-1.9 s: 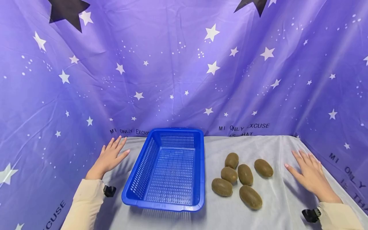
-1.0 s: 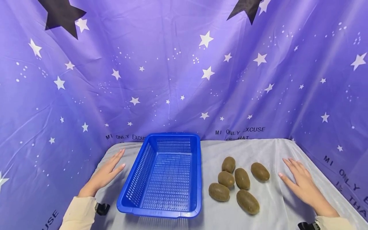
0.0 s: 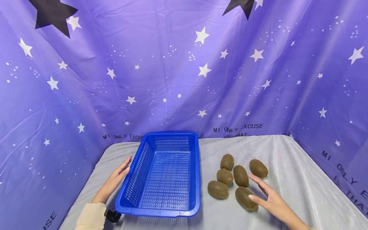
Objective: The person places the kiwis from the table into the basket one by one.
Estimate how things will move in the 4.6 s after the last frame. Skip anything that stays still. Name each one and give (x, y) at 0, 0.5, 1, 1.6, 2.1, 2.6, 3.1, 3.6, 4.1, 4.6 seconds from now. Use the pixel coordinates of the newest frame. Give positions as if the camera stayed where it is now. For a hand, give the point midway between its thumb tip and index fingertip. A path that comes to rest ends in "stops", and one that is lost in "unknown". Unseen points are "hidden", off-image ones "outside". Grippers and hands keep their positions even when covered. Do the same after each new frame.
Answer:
brown kiwi: (247, 199) (247, 199) (247, 198) (247, 198) (246, 194) (237, 189) (228, 182) (220, 178) (211, 172) (203, 168)
right hand: (253, 186) (248, 194) (246, 195) (246, 196) (245, 193) (237, 188) (229, 183) (219, 176) (210, 171) (203, 168)

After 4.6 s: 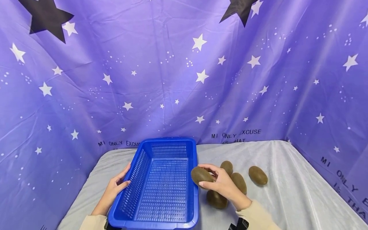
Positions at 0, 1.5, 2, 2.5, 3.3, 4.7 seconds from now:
brown kiwi: (202, 177) (188, 174) (155, 196) stops
right hand: (202, 175) (186, 172) (188, 172) (191, 173) (215, 173) (253, 170)

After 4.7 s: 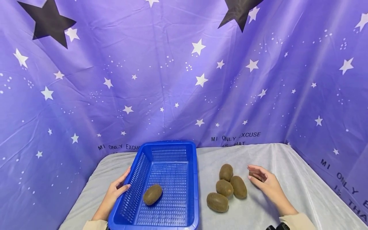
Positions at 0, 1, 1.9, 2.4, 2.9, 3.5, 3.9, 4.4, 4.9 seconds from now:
brown kiwi: (256, 178) (256, 178) (259, 178) (259, 178) (258, 174) (251, 172) (242, 170) (232, 170) (222, 169)
right hand: (252, 172) (261, 173) (260, 176) (260, 175) (260, 171) (254, 169) (244, 167) (233, 166) (223, 167)

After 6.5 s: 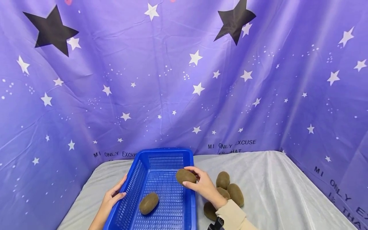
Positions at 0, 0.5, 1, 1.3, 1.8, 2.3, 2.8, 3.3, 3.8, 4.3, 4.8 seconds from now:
brown kiwi: (186, 178) (182, 192) (172, 181) stops
brown kiwi: (236, 195) (236, 195) (236, 195) (236, 195) (236, 195) (236, 195) (236, 195) (235, 194) (234, 193) (236, 185) (226, 181)
right hand: (186, 176) (185, 177) (193, 180) (206, 183) (222, 185) (235, 185) (237, 188) (236, 193) (237, 194) (239, 186) (228, 180)

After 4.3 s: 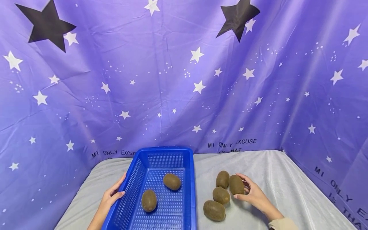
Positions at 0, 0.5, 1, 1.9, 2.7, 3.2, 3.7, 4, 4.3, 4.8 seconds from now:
brown kiwi: (236, 186) (227, 181) (207, 180) (185, 188) (159, 221) stops
right hand: (239, 186) (229, 180) (208, 180) (186, 188) (194, 187) (217, 186) (226, 190) (226, 193) (225, 194) (224, 195)

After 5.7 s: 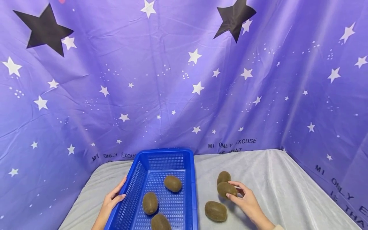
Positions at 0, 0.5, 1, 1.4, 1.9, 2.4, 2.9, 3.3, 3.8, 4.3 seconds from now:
brown kiwi: (227, 190) (222, 185) (208, 183) (198, 182) (191, 184) (186, 185) (180, 200) (163, 210) stops
right hand: (230, 190) (226, 185) (212, 182) (203, 181) (194, 183) (189, 184) (189, 186) (195, 187) (208, 197) (211, 205)

